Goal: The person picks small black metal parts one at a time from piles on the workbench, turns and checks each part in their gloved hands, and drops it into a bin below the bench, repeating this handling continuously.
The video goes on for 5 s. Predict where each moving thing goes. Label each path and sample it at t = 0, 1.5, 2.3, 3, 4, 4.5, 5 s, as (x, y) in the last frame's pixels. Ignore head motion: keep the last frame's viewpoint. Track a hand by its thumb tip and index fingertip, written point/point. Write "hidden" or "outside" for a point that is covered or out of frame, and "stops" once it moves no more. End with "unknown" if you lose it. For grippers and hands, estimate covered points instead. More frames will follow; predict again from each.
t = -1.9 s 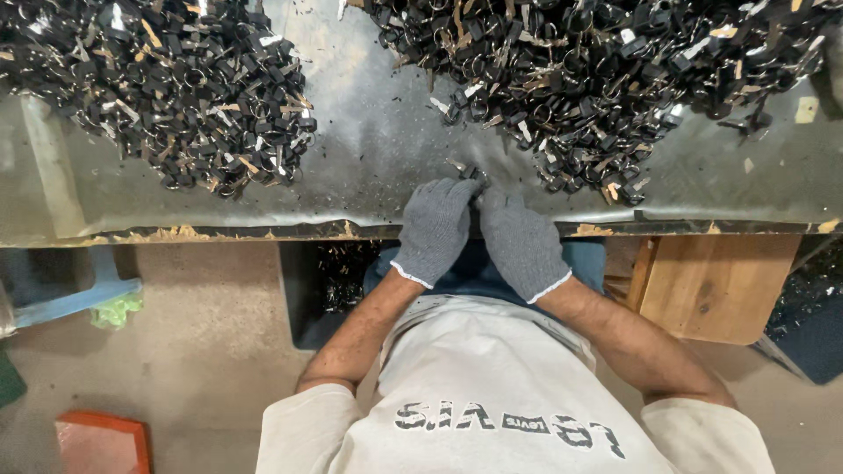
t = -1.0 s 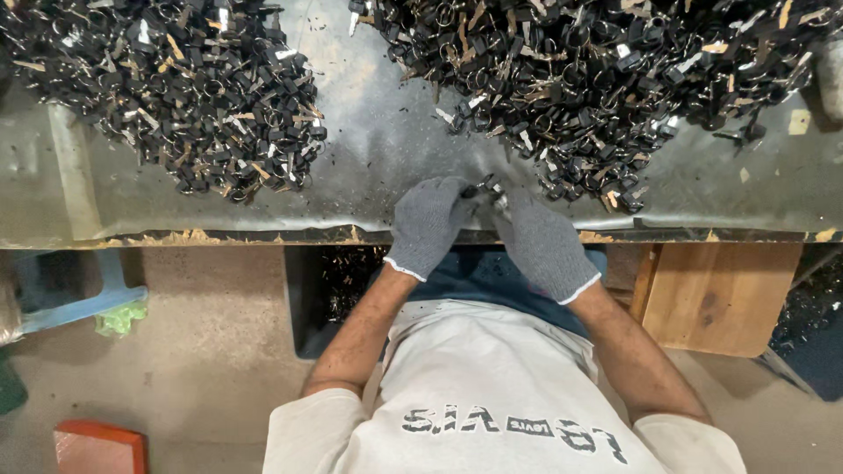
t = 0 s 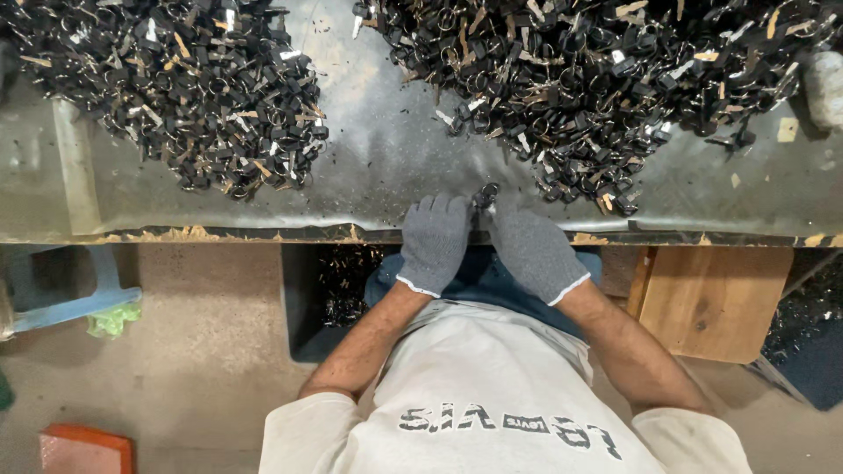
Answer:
small metal trimming tool: (490, 209) (488, 213) (482, 192) (482, 193) (487, 194) (479, 205) (510, 197)
black-headed keys on a ring: (454, 125) (454, 125) (475, 176) (480, 187) (482, 176) (476, 187) hidden
left hand: (465, 215)/(463, 203) (421, 149)/(407, 137) (464, 200)/(462, 190) (464, 203)/(467, 194) (466, 206)/(466, 193) (469, 213)/(457, 215) (472, 193)/(473, 181)
right hand: (494, 224)/(506, 182) (488, 229)/(500, 185) (483, 203)/(488, 153) (492, 204)/(502, 198) (493, 208)/(504, 164) (476, 218)/(482, 187) (510, 213)/(525, 172)

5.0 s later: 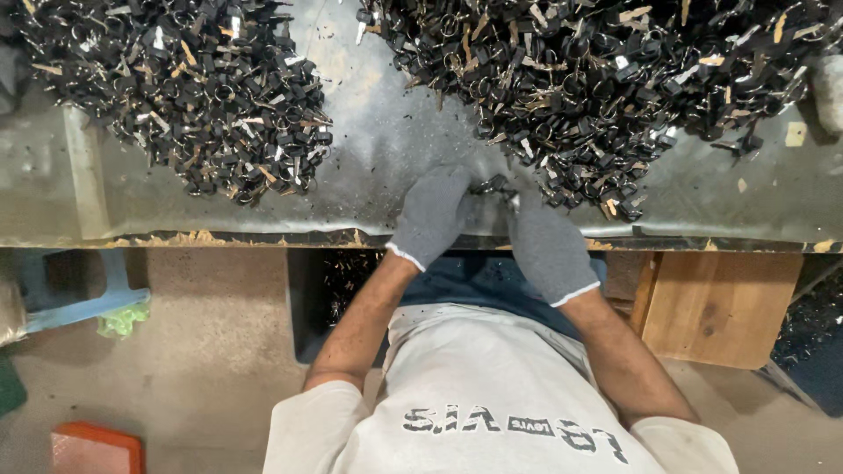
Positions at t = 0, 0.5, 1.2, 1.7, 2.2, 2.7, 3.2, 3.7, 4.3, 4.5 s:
small metal trimming tool: (514, 201) (492, 193) (486, 197) (485, 204) (484, 211) (490, 214) (498, 211) (493, 204) (487, 197) (488, 199)
black-headed keys on a ring: hidden hidden hidden hidden hidden (488, 153) (495, 171) (493, 180) (485, 181) (480, 176)
left hand: (475, 198)/(476, 185) (467, 210)/(469, 200) (469, 210)/(469, 182) (472, 220)/(467, 216) (470, 142)/(450, 122) (473, 186)/(487, 158) (476, 192)/(481, 170) (471, 204)/(472, 195) (471, 206)/(475, 192) (466, 205)/(473, 180)
right hand: (513, 218)/(529, 176) (493, 210)/(504, 172) (476, 213)/(482, 152) (500, 223)/(507, 187) (485, 224)/(489, 177) (487, 226)/(501, 193) (497, 232)/(513, 184) (491, 200)/(506, 205) (494, 211)/(505, 189) (501, 214)/(505, 188)

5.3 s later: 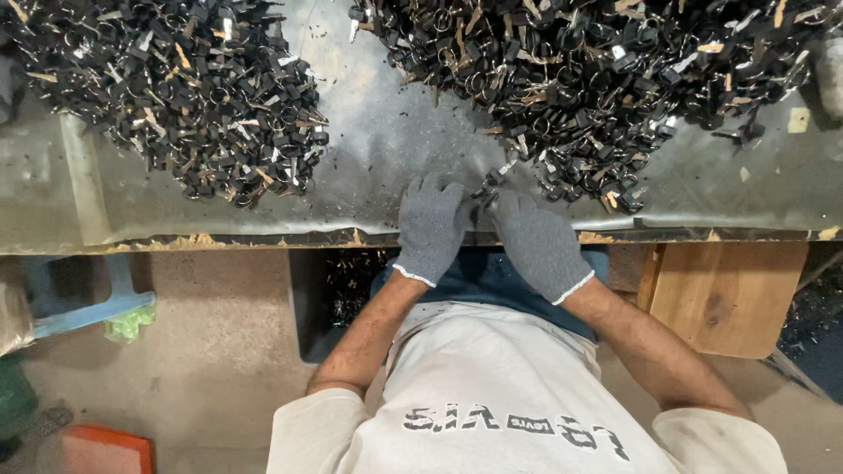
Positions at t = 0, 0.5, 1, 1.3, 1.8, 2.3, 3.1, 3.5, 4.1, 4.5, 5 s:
small metal trimming tool: (491, 204) (484, 214) (476, 224) (501, 199) (497, 201) (490, 227) (497, 198) (491, 191) (486, 197) (484, 209) (485, 201)
black-headed keys on a ring: hidden hidden (500, 183) (483, 177) (341, 130) hidden hidden hidden hidden hidden hidden
left hand: (463, 204)/(461, 196) (468, 211)/(483, 186) (488, 184)/(493, 168) (471, 203)/(466, 188) (402, 139)/(398, 127) (493, 195)/(477, 150) (461, 207)/(469, 190) (465, 208)/(466, 199) (468, 219)/(456, 218) (487, 189)/(486, 169) (468, 199)/(470, 187)
right hand: (500, 220)/(509, 204) (494, 236)/(498, 225) (475, 237)/(484, 213) (494, 212)/(509, 168) (496, 213)/(510, 193) (496, 244)/(505, 224) (488, 217)/(494, 174) (488, 212)/(496, 174) (478, 217)/(485, 183) (483, 222)/(497, 210) (498, 205)/(504, 189)

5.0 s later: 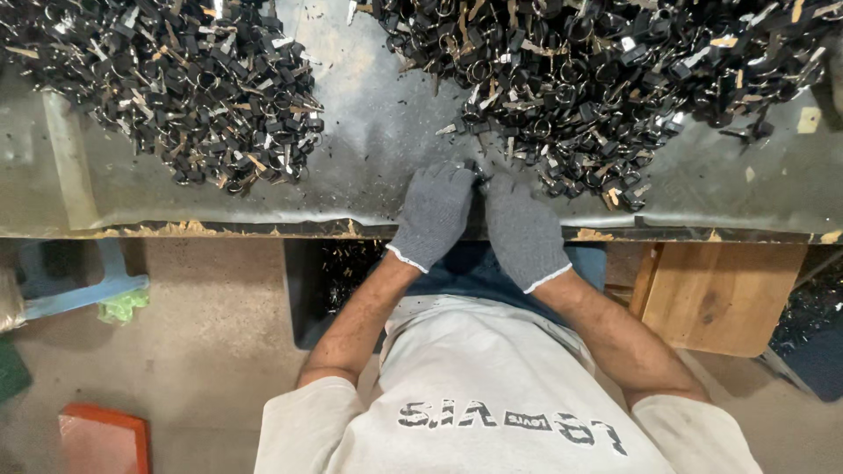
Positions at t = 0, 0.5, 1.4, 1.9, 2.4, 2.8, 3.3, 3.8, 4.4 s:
small metal trimming tool: (484, 194) (484, 187) (496, 179) (502, 174) (498, 185) (494, 194) (499, 190) (491, 214) (478, 193)
black-headed keys on a ring: (460, 125) (460, 125) (460, 125) (460, 125) (460, 125) (460, 125) (460, 125) (499, 169) (481, 170)
left hand: (466, 192)/(469, 179) (465, 196)/(470, 183) (466, 197)/(474, 177) (468, 204)/(459, 166) (463, 203)/(473, 178) (471, 206)/(474, 190) (418, 167)/(414, 143) (484, 179)/(483, 164) (462, 199)/(464, 182)
right hand: (497, 198)/(504, 182) (500, 187)/(507, 177) (502, 209)/(500, 176) (496, 186)/(515, 175) (491, 220)/(497, 194) (503, 200)/(513, 186) (494, 208)/(506, 170) (496, 232)/(506, 199) (494, 199)/(501, 190)

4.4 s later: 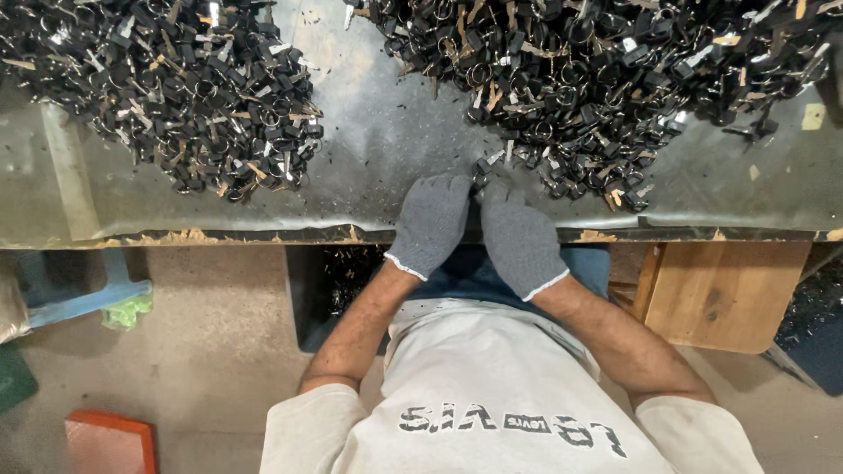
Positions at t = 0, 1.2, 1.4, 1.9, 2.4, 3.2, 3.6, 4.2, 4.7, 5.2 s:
small metal trimming tool: (479, 195) hidden hidden (493, 199) (496, 201) (511, 197) (485, 192) (494, 199) (490, 199) (497, 195)
black-headed keys on a ring: (482, 172) (473, 187) (473, 180) (480, 191) (483, 186) hidden hidden hidden hidden hidden
black-headed keys on a ring: hidden hidden hidden hidden hidden (503, 181) (481, 182) hidden hidden hidden
black-headed keys on a ring: hidden hidden hidden hidden hidden hidden hidden hidden (474, 125) (477, 175)
left hand: (463, 201)/(465, 185) (459, 206)/(466, 179) (465, 201)/(476, 180) (467, 203)/(459, 200) (474, 210)/(460, 206) (482, 194)/(482, 165) (470, 200)/(471, 191) (357, 147)/(335, 137) (460, 135)/(460, 123) (469, 196)/(470, 171)
right hand: (496, 201)/(503, 191) (495, 209)/(498, 202) (486, 210)/(496, 194) (501, 213)/(512, 201) (493, 214)/(500, 175) (508, 213)/(523, 193) (499, 196)/(503, 189) (492, 210)/(499, 164) (490, 217)/(504, 188) (500, 212)/(509, 175)

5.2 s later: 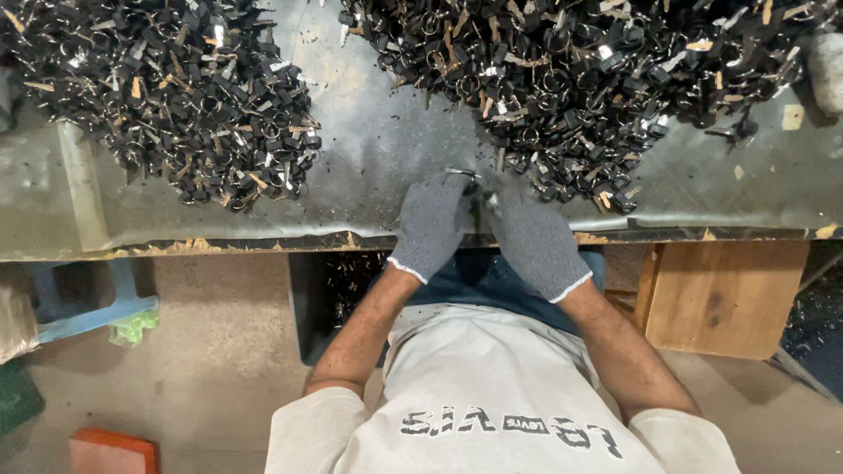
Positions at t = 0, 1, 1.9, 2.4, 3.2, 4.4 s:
left hand: (464, 202)/(464, 178) (466, 203)/(469, 188) (463, 211)/(472, 190) (464, 206)/(460, 202) (470, 216)/(457, 216) (462, 207)/(459, 190)
right hand: (495, 218)/(503, 182) (488, 217)/(500, 179) (495, 213)/(502, 202) (493, 219)/(500, 200) (488, 212)/(496, 172) (480, 217)/(487, 200)

